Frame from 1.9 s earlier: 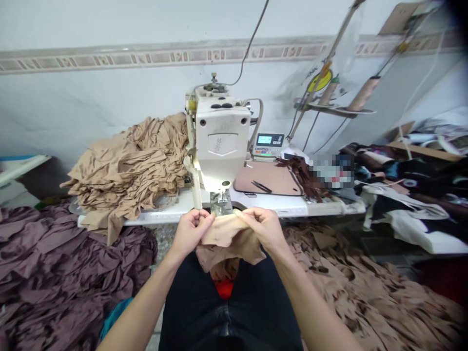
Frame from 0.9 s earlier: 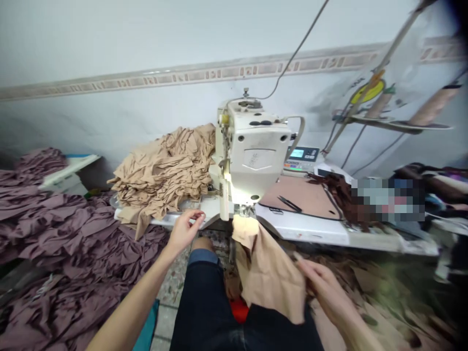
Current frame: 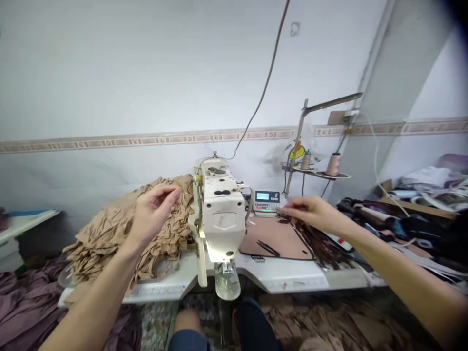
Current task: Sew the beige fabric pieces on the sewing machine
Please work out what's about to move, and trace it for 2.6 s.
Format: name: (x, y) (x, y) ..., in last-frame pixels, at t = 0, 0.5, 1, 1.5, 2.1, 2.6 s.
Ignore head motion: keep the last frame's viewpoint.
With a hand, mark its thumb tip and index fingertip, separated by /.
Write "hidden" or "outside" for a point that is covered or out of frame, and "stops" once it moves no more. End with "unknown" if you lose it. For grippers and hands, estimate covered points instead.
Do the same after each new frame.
left hand: (181, 193)/(182, 191) (223, 167)/(221, 173) (213, 158)/(211, 159) (171, 163)/(174, 173) (164, 243)/(166, 253) (173, 282)/(175, 290)
right hand: (279, 211)/(283, 217) (220, 165)/(213, 164) (207, 145)/(209, 150) (207, 153)/(216, 167) (208, 155)/(213, 161) (201, 159)/(210, 167)

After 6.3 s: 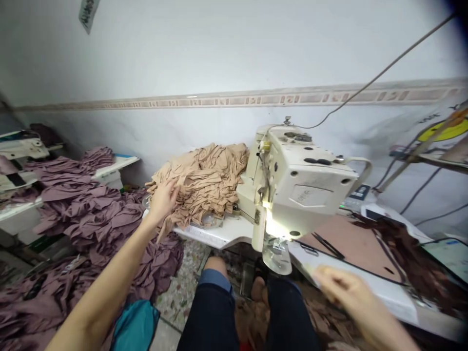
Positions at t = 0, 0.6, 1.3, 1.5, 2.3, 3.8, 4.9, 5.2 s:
beige fabric piece: (175, 174) (194, 182) (259, 323) (283, 337) (266, 312) (278, 281) (262, 268) (270, 308)
left hand: (179, 187)/(181, 181) (208, 210)/(206, 210) (251, 306)/(256, 298) (262, 314)/(256, 323) (261, 292)/(266, 290) (270, 244)/(262, 242) (250, 251)/(248, 257) (258, 287)/(251, 294)
right hand: (309, 267)/(329, 292) (243, 346)/outside (266, 321)/(271, 327) (278, 321)/(279, 311) (282, 298)/(280, 318) (301, 259)/(294, 266) (260, 278)/(254, 277) (268, 311)/(273, 328)

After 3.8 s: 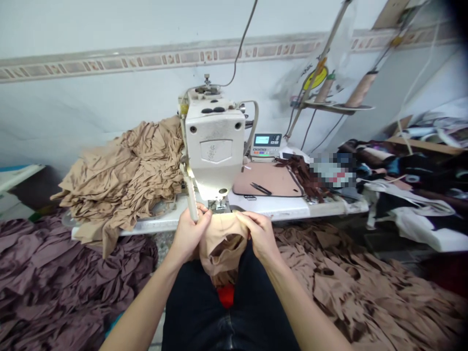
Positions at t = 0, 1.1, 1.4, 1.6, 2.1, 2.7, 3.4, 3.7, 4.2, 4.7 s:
beige fabric piece: (222, 240) (211, 234) (222, 264) (222, 300) (225, 272) (226, 251) (226, 233) (229, 240) (239, 247) (298, 285)
left hand: (211, 211)/(206, 213) (199, 225)/(200, 230) (209, 252)/(207, 260) (227, 270)/(227, 271) (215, 254)/(216, 253) (213, 229)/(215, 235) (215, 205)/(209, 205) (199, 216)/(199, 215) (108, 199)/(112, 194) (109, 189)/(107, 192)
right hand: (237, 213)/(234, 220) (207, 245)/(206, 245) (217, 269)/(225, 278) (222, 294)/(234, 310) (232, 249)/(235, 261) (236, 225)/(236, 234) (239, 208)/(240, 216) (247, 240)/(258, 257) (259, 255)/(262, 267) (304, 240)/(305, 241)

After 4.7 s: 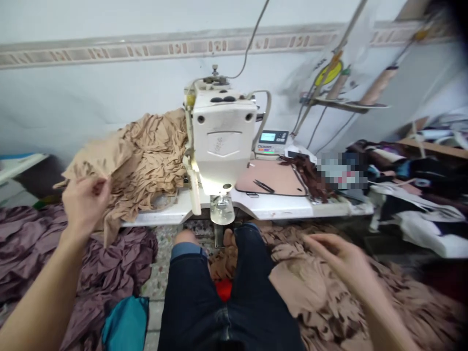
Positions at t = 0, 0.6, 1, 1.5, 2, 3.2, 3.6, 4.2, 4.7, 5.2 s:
beige fabric piece: (101, 164) (200, 276) (236, 283) (224, 261) (223, 260) (224, 229) (202, 236) (236, 274) (229, 270) (224, 251)
left hand: (111, 180)/(109, 183) (208, 261)/(209, 258) (227, 272)/(222, 282) (214, 246)/(220, 245) (211, 244)/(218, 239) (211, 205)/(206, 207) (193, 212)/(190, 215) (219, 251)/(217, 250) (220, 254)/(223, 246) (215, 228)/(218, 232)
right hand: (306, 239)/(307, 240) (206, 265)/(209, 270) (233, 274)/(233, 278) (235, 242)/(237, 254) (235, 240)/(235, 251) (242, 210)/(242, 219) (223, 237)/(217, 247) (230, 267)/(249, 278) (233, 249)/(238, 262) (233, 225)/(234, 233)

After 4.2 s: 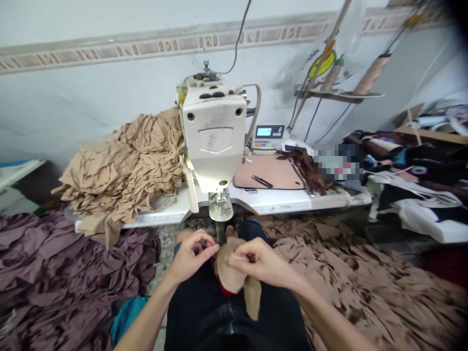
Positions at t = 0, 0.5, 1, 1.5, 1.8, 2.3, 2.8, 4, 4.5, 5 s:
beige fabric piece: (235, 270) (229, 266) (224, 247) (226, 229) (225, 224) (242, 243) (285, 256) hidden hidden hidden
beige fabric piece: hidden hidden hidden hidden hidden hidden (92, 180) (235, 278) (224, 261) (219, 256)
left hand: (218, 248)/(217, 247) (219, 251)/(223, 243) (213, 225)/(217, 229) (215, 203)/(206, 204) (215, 200)/(208, 200) (141, 199)/(141, 196) (90, 183)/(85, 183) (225, 272)/(222, 285) (214, 244)/(220, 242) (213, 238)/(217, 241)
right hand: (230, 263)/(248, 273) (232, 246)/(238, 258) (231, 222)/(232, 229) (234, 202)/(239, 213) (236, 202)/(237, 210) (267, 240)/(270, 254) (308, 232)/(310, 231) (231, 275)/(233, 280) (233, 242)/(236, 253) (235, 236)/(234, 245)

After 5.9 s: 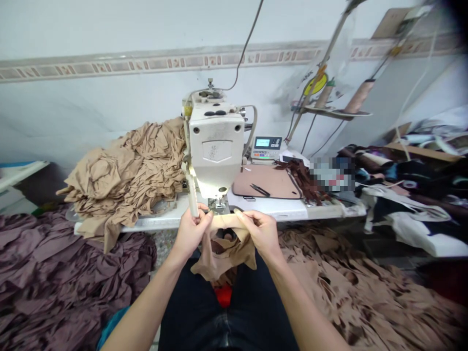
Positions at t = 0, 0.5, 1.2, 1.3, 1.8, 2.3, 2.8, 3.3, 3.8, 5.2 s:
beige fabric piece: (224, 244) (223, 242) (219, 234) (213, 236) (216, 245) (235, 314) (224, 270) (222, 247) (228, 231) (303, 282)
left hand: (215, 212)/(208, 210) (215, 212)/(208, 210) (204, 216)/(201, 218) (200, 225)/(199, 230) (201, 235)/(200, 243) (236, 293)/(228, 298) (213, 251)/(219, 248) (211, 224)/(213, 232) (213, 207)/(207, 208) (122, 180)/(123, 183)
right hand: (238, 212)/(238, 221) (240, 215)/(239, 223) (244, 222)/(242, 224) (242, 232)/(237, 240) (228, 239)/(230, 250) (227, 295)/(234, 303) (230, 248)/(232, 259) (232, 219)/(231, 227) (237, 207)/(236, 212) (304, 237)/(306, 236)

